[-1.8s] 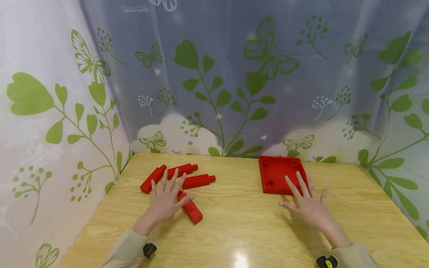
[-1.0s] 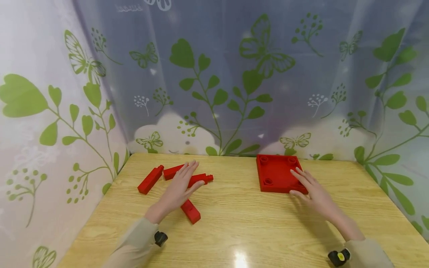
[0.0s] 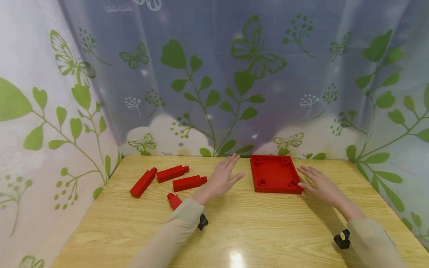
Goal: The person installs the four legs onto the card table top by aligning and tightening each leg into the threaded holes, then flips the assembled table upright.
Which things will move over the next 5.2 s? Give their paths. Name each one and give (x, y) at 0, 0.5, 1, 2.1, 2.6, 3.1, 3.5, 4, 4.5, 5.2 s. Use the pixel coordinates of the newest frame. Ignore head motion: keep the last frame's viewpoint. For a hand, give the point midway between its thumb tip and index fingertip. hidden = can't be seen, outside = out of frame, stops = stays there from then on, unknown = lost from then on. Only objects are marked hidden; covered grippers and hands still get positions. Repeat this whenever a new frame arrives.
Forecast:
red square table top: (276, 174) (276, 174) (275, 174) (271, 177) (268, 178) (265, 180) (263, 182) (259, 184) (256, 186) (254, 188)
left hand: (240, 163) (256, 174) (256, 176) (253, 179) (249, 181) unknown

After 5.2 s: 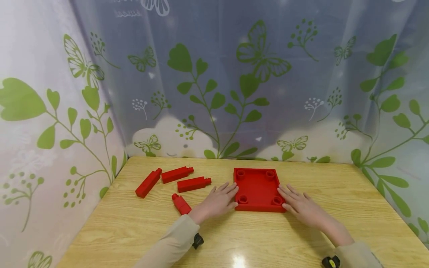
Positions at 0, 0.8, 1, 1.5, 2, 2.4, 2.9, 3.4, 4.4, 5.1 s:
red square table top: (258, 190) (252, 193) (251, 194) (247, 197) (243, 199) (240, 201) (239, 203) stops
red table leg: (182, 205) (182, 205) (182, 205) (182, 205) (182, 205) (182, 205) (182, 205) (182, 205) (187, 212) (188, 211)
right hand: (276, 193) (271, 198) (269, 199) (265, 201) (262, 203) (259, 205) stops

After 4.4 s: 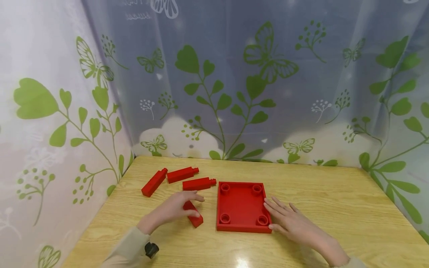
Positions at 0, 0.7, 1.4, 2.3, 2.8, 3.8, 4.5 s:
red table leg: (192, 212) (193, 211) (199, 187) (227, 174) (246, 170) (260, 177) (259, 177)
left hand: (203, 204) (198, 209) (205, 182) (229, 165) (246, 161) (259, 167) (264, 167)

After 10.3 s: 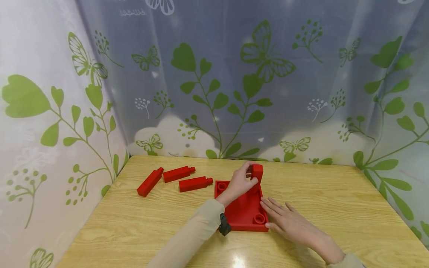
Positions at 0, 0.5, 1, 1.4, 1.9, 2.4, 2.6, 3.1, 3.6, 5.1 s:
red table leg: (195, 184) (195, 184) (195, 184) (195, 184) (195, 184) (195, 184) (195, 184) (195, 184) (195, 184) (193, 167)
left hand: (255, 169) (257, 170) (256, 171) (256, 171) (251, 170) (235, 167) (227, 167) (202, 169) (190, 178) (193, 159)

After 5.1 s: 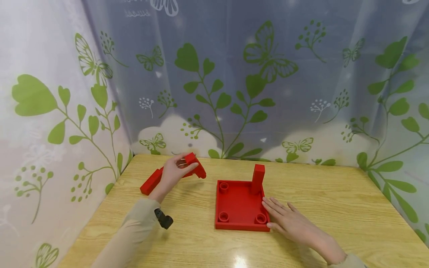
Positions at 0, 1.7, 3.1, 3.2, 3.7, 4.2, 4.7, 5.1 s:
red table leg: (196, 165) (224, 174) stops
left hand: (195, 158) (226, 164) (226, 164) (225, 163) (230, 165) (226, 166) stops

